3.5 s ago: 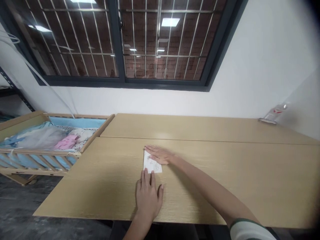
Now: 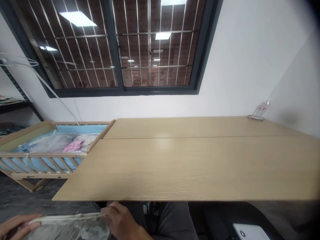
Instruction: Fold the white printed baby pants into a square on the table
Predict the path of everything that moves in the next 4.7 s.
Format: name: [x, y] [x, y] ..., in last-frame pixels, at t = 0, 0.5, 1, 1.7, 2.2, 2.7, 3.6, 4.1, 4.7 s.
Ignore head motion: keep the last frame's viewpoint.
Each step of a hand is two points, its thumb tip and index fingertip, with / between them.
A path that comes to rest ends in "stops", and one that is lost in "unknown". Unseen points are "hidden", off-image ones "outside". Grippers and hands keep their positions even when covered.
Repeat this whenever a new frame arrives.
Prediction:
white printed baby pants: [70, 228] [137, 169] [152, 172] [152, 164] [152, 164] [151, 162] [137, 160] [136, 165] [134, 156]
right hand: [104, 220]/[97, 213] [159, 146]/[154, 141] [163, 141]/[161, 141] [162, 139]/[161, 139] [162, 138]/[162, 139] [161, 138]/[162, 139] [142, 135]/[144, 132] [138, 138]/[138, 137] [121, 179]/[112, 168]

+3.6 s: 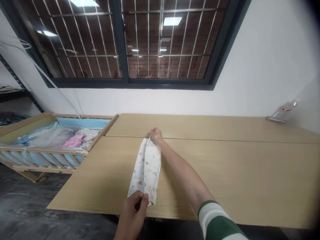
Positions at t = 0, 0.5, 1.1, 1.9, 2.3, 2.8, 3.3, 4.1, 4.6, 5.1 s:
white printed baby pants: [146, 169] [144, 173] [144, 168] [144, 168] [144, 168] [148, 170] [157, 176] [154, 158] stops
left hand: [147, 192]/[144, 208] [131, 198]/[129, 208] [144, 214]/[143, 196] [145, 216]/[147, 198] [144, 215]/[145, 197] [137, 212]/[140, 201] [137, 213]/[145, 208] [148, 142]/[149, 144] [155, 167]/[151, 161] [162, 185]/[154, 174]
right hand: [149, 134]/[151, 132] [143, 138]/[144, 136] [127, 191]/[116, 176] [144, 146]/[141, 140] [145, 143]/[143, 135] [154, 219]/[147, 202] [165, 211]/[154, 205] [159, 144]/[157, 144] [155, 145]/[155, 138] [142, 173]/[135, 166]

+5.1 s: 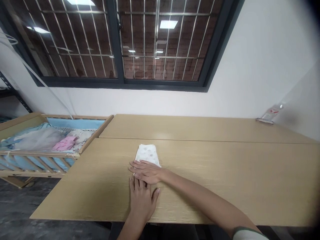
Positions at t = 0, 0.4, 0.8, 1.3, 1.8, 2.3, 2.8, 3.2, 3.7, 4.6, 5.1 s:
white printed baby pants: [147, 157] [147, 157] [147, 157] [148, 160] [148, 158] [148, 154] [148, 153] [148, 152] [148, 152] [149, 150] [151, 155]
left hand: [156, 188]/[148, 176] [156, 187]/[150, 173] [155, 185]/[150, 173] [137, 176]/[140, 175] [140, 173]/[142, 168] [140, 150]/[139, 154] [139, 150]/[137, 148] [154, 157]/[150, 145] [149, 156]/[143, 146] [141, 155]/[145, 150] [145, 156]/[142, 150]
right hand: [136, 176]/[129, 168] [140, 156]/[136, 148] [141, 152]/[138, 142] [154, 181]/[151, 167] [157, 164]/[156, 164] [156, 145]/[155, 147] [158, 144]/[159, 143] [147, 159]/[144, 148] [151, 154]/[152, 145] [157, 155]/[152, 148] [153, 144]/[156, 139]

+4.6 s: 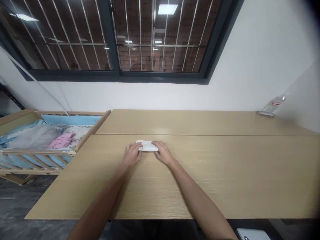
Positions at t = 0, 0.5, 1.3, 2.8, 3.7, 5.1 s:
white printed baby pants: [147, 146] [149, 151] [147, 153] [150, 153] [113, 210] hidden
left hand: [140, 151]/[144, 146] [143, 152]/[140, 146] [159, 167]/[150, 155] [144, 154]/[137, 155] [106, 216]/[101, 218] unknown
right hand: [156, 150]/[151, 143] [152, 140]/[154, 134] [146, 150]/[140, 144] [157, 136]/[156, 133] [120, 197]/[124, 188] unknown

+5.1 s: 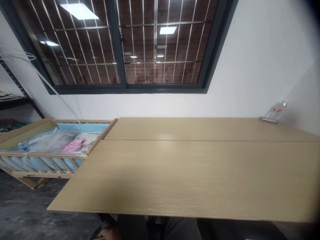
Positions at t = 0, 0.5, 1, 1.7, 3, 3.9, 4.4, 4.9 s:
white printed baby pants: hidden hidden [127, 198] [159, 185] [156, 169] [155, 168] [154, 169] [142, 168]

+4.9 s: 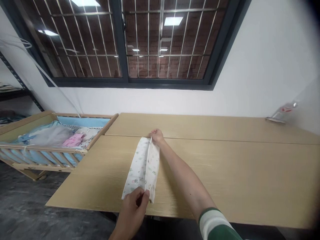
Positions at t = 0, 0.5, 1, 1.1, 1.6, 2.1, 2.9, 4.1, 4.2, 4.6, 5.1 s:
white printed baby pants: [144, 167] [140, 171] [139, 171] [139, 171] [140, 168] [140, 168] [140, 168] [150, 169] [151, 166] [150, 159] [151, 155]
left hand: [148, 189]/[142, 204] [131, 191]/[127, 204] [123, 194]/[121, 201] [126, 194]/[124, 196] [139, 210]/[139, 199] [138, 208]/[139, 193] [139, 209]/[140, 193] [133, 197]/[143, 190] [137, 179]/[145, 175] [144, 143]/[146, 145] [155, 165]/[150, 161]
right hand: [150, 134]/[152, 132] [141, 139]/[141, 136] [139, 137]/[140, 137] [138, 137]/[138, 136] [126, 202]/[115, 190] [137, 157]/[134, 149] [139, 157]/[136, 151] [164, 191]/[155, 188] [162, 174]/[155, 172] [156, 144]/[153, 143] [154, 143]/[151, 143]

